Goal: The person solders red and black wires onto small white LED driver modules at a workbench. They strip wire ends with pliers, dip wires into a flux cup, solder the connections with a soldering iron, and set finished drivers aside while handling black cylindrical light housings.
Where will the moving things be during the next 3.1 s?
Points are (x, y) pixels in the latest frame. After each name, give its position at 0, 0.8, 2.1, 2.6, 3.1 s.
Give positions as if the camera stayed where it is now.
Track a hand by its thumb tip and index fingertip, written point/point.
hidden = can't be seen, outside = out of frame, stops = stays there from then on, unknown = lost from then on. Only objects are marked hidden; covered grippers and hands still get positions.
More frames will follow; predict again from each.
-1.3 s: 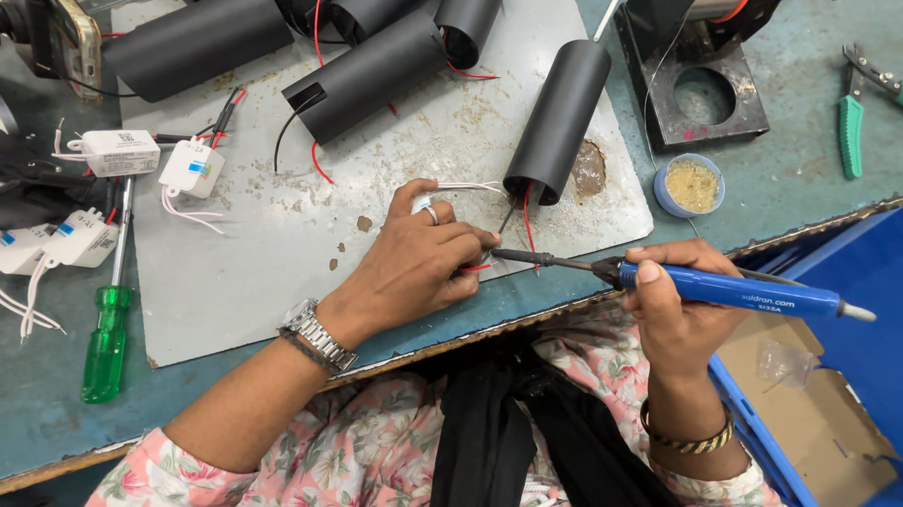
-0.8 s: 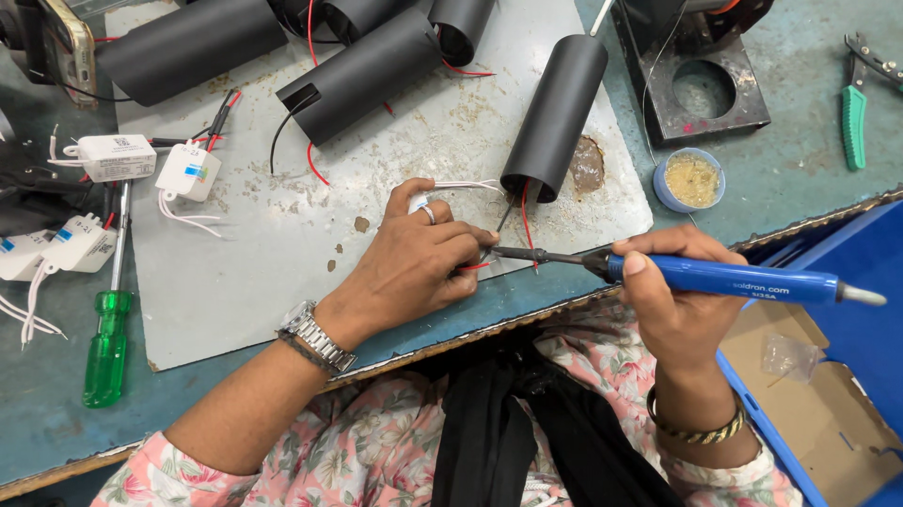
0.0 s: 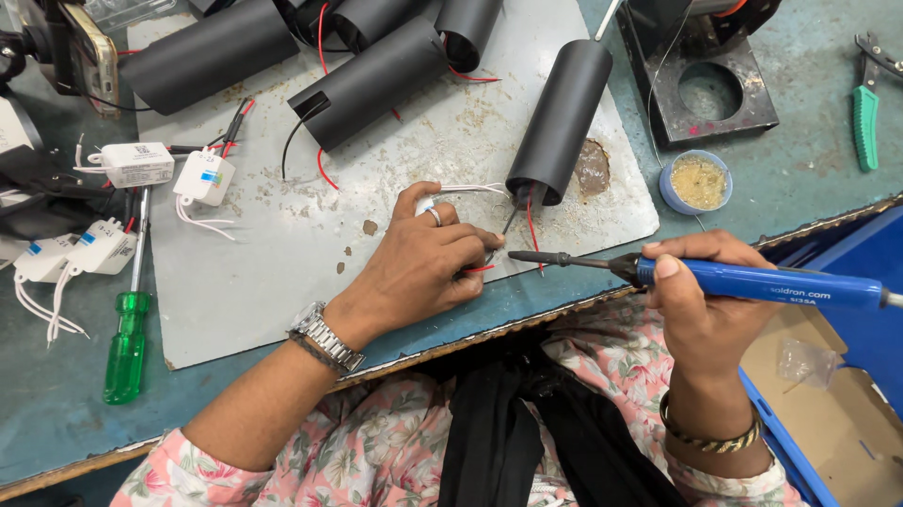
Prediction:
blue soldering iron: (710, 277) (796, 253) (640, 238) (612, 241) (613, 234)
small blue flux cup: (697, 182) (697, 182) (546, 270) (528, 269) (530, 264)
right hand: (664, 255)/(659, 255) (787, 278)/(814, 241) (540, 306)/(606, 271) (529, 302)/(576, 271) (531, 298)/(580, 256)

